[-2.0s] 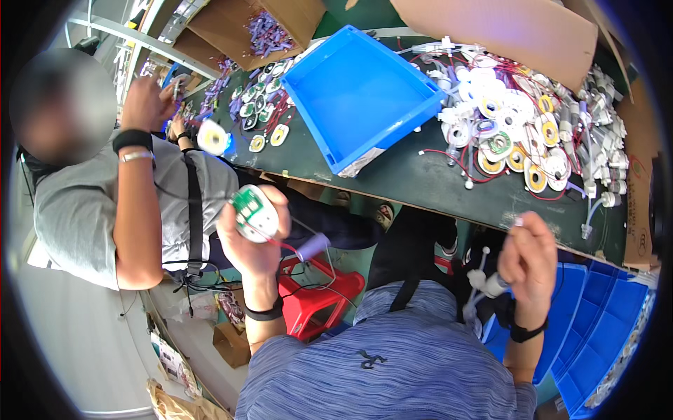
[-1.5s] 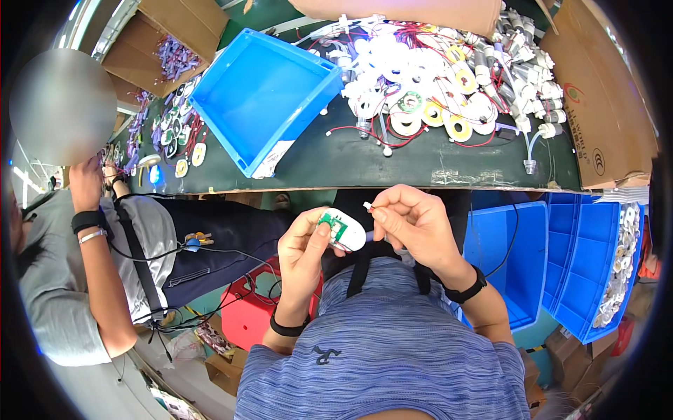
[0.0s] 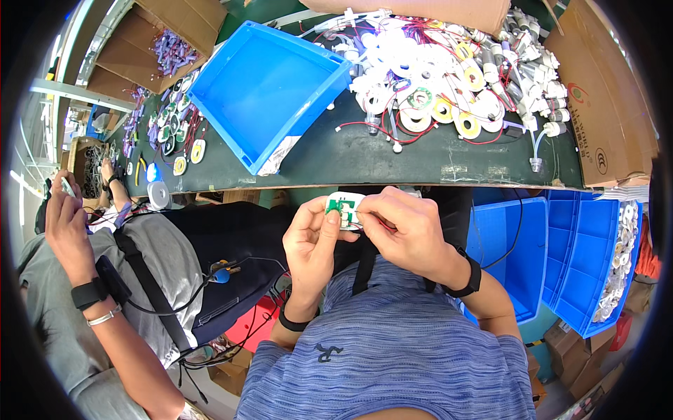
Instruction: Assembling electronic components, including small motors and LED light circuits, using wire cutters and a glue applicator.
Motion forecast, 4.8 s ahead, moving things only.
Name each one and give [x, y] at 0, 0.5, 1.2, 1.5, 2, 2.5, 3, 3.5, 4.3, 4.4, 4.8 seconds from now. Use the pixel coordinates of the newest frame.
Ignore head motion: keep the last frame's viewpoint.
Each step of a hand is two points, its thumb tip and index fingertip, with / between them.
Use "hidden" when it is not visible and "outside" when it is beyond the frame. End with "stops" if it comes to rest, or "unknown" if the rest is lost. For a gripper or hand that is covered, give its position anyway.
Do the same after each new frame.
white oval plate with green circuit board and battery: [345, 210] [343, 208] [346, 208] [345, 204] [389, 200] [402, 208] [403, 222] [410, 223] [403, 236] [404, 219] [396, 206]
white LED ring with red wire: hidden hidden hidden hidden hidden hidden hidden [444, 169] [435, 158] [436, 159] [454, 166]
right hand: [367, 214]/[370, 213] [365, 215]/[367, 214] [365, 214]/[367, 210] [361, 216]/[361, 207] [462, 52]/[462, 50] [459, 12]/[465, 22] outside [475, 157]/[440, 159] [416, 210]/[422, 204] [425, 202]/[429, 199] [417, 213]/[422, 209]

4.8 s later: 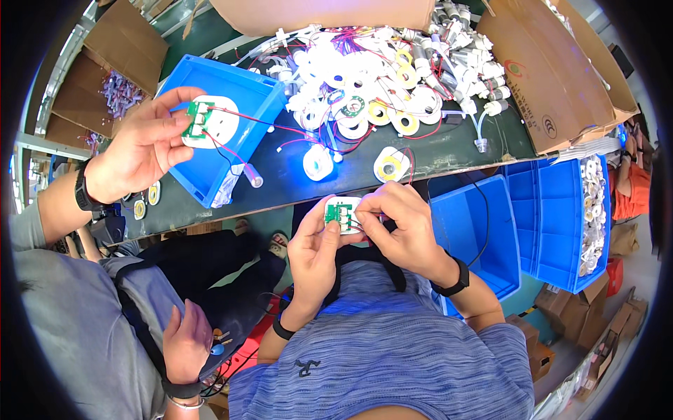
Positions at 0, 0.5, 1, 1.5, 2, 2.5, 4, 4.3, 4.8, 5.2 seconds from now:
white oval plate with green circuit board and battery: [343, 214] [346, 216] [344, 218] [340, 217] [323, 217] [321, 201] [87, 168] hidden hidden hidden
small pump motor with clear tubes: hidden hidden hidden hidden hidden hidden [276, 254] [124, 170] [90, 120] [93, 99]
white LED ring with red wire: [391, 165] [394, 166] [396, 167] [396, 168] [404, 175] [402, 165] [417, 183] [304, 162] [146, 137] [144, 124]
left hand: [336, 222]/[334, 195] [337, 225]/[337, 199] [338, 226]/[337, 203] [337, 226]/[335, 203] [318, 224]/[316, 202] [310, 206]/[310, 186] [42, 208]/[58, 121] unknown
right hand: [364, 217]/[367, 212] [366, 215]/[372, 215] [362, 216]/[365, 214] [357, 214]/[364, 211] [347, 228]/[344, 215] [412, 177]/[412, 160] [394, 125]/[376, 156] [220, 155]/[184, 116] [101, 157]/[108, 147] [98, 136]/[98, 131]

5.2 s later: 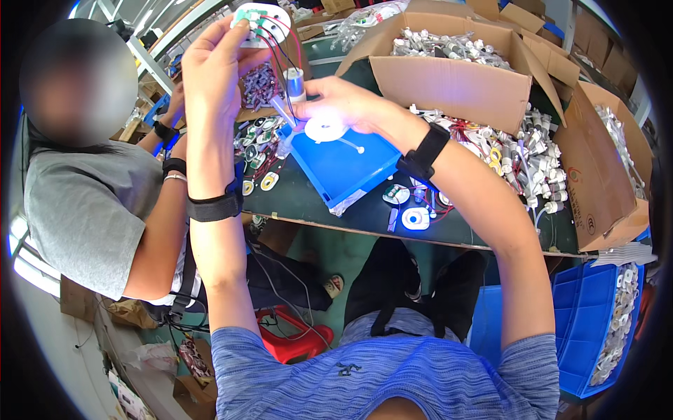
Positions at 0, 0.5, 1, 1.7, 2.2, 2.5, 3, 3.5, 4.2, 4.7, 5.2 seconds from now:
white oval plate with green circuit board and battery: [261, 25] [278, 55] hidden hidden [295, 67] [313, 56] [317, 57] [321, 59] [322, 62] [326, 63] [319, 69]
small pump motor with clear tubes: [296, 86] [311, 111] [309, 114] [318, 116] [337, 107] [344, 100] [351, 96] stops
white LED ring with red wire: [326, 127] [338, 153] [340, 158] [340, 158] [349, 147] [356, 140] [361, 136] [363, 135] [364, 139] [361, 139] [357, 139]
left hand: [244, 22]/[251, 16] [265, 50]/[271, 43] unknown
right hand: [291, 112]/[285, 109] [305, 130]/[297, 130] [307, 135]/[297, 134] [310, 134]/[309, 127] [327, 128]/[328, 117] [328, 119]/[334, 112] [336, 115]/[342, 109] [341, 112]/[345, 108] [345, 114]/[346, 104] [343, 112]/[344, 106] [339, 113]/[339, 104]

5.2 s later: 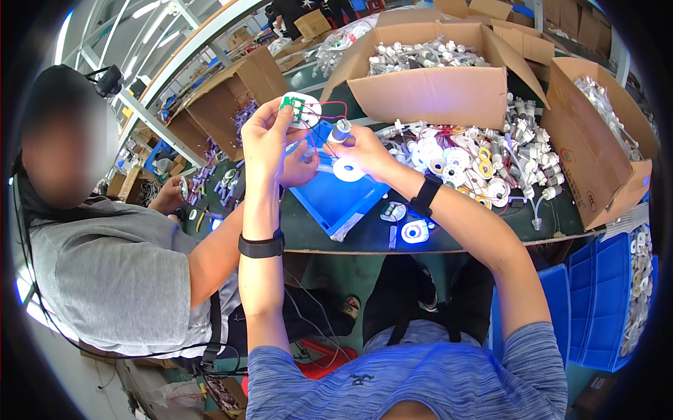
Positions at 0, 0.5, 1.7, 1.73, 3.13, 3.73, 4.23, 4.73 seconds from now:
white oval plate with green circuit board and battery: [300, 110] [300, 109] [301, 109] [300, 110] [272, 100] [279, 86] [311, 73] [287, 95]
small pump motor with clear tubes: [340, 131] [340, 130] [340, 133] [339, 133] [320, 104] [327, 90] [361, 79] [325, 95]
white LED ring with red wire: [349, 169] [349, 166] [347, 167] [346, 167] [328, 141] [335, 132] [360, 126] [329, 127]
left hand: [289, 107]/[292, 99] [289, 106]/[290, 99] [291, 106]/[292, 99] [291, 106]/[291, 99] [260, 98]/[259, 88] [264, 86]/[261, 76] [296, 73]/[294, 58] [278, 94]/[279, 85]
right hand: [327, 147]/[326, 138] [325, 145]/[325, 132] [326, 146]/[323, 136] [325, 146]/[323, 136] [302, 116]/[306, 108] [306, 103]/[308, 92] [332, 90]/[334, 71] [304, 104]/[305, 90]

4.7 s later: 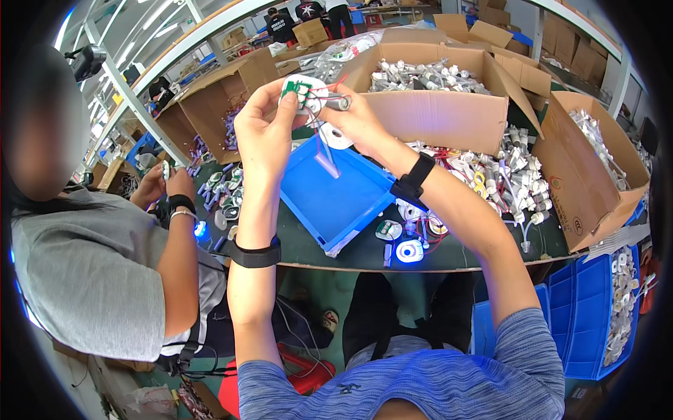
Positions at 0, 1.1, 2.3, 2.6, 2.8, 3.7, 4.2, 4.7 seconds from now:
white oval plate with green circuit board and battery: [304, 94] [302, 117] [385, 297] [445, 277] hidden hidden hidden hidden
small pump motor with clear tubes: [335, 102] [335, 107] [508, 264] [590, 278] [602, 314] [554, 342] [508, 318] [502, 309]
white LED ring with red wire: [335, 135] [337, 142] [536, 266] [574, 299] [559, 314] [531, 336] [479, 332] [476, 328]
left hand: [295, 92]/[295, 83] [290, 118]/[290, 110] [507, 220]/[511, 214] [584, 248]/[587, 245] [608, 290]/[609, 292] [528, 259]/[543, 246] [517, 256]/[528, 242] unknown
right hand: [313, 108]/[315, 94] [322, 120]/[316, 98] [479, 281]/[496, 260] [550, 317]/[582, 280] [557, 321]/[570, 296] [548, 341]/[545, 335] [502, 315]/[498, 316] [495, 307]/[491, 309]

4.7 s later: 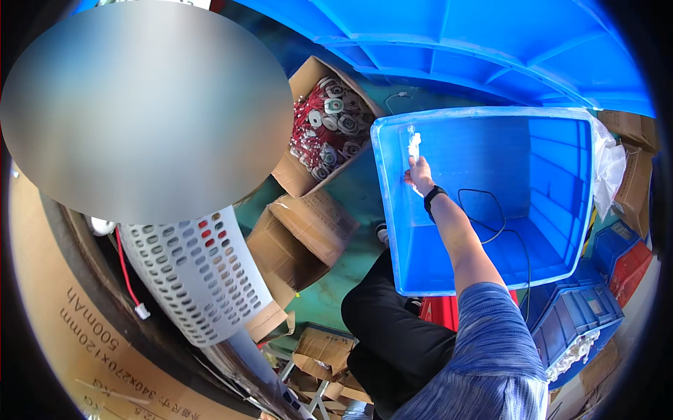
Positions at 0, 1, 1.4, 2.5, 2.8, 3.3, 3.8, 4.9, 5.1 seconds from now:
small pump motor with clear tubes: [413, 151] [407, 188] [407, 188] hidden hidden hidden hidden hidden hidden
white LED ring with red wire: [439, 212] [429, 196] [440, 205] hidden hidden hidden hidden hidden hidden
right hand: [409, 157]/[411, 160] [438, 192]/[438, 187] [465, 201]/[459, 195] unknown

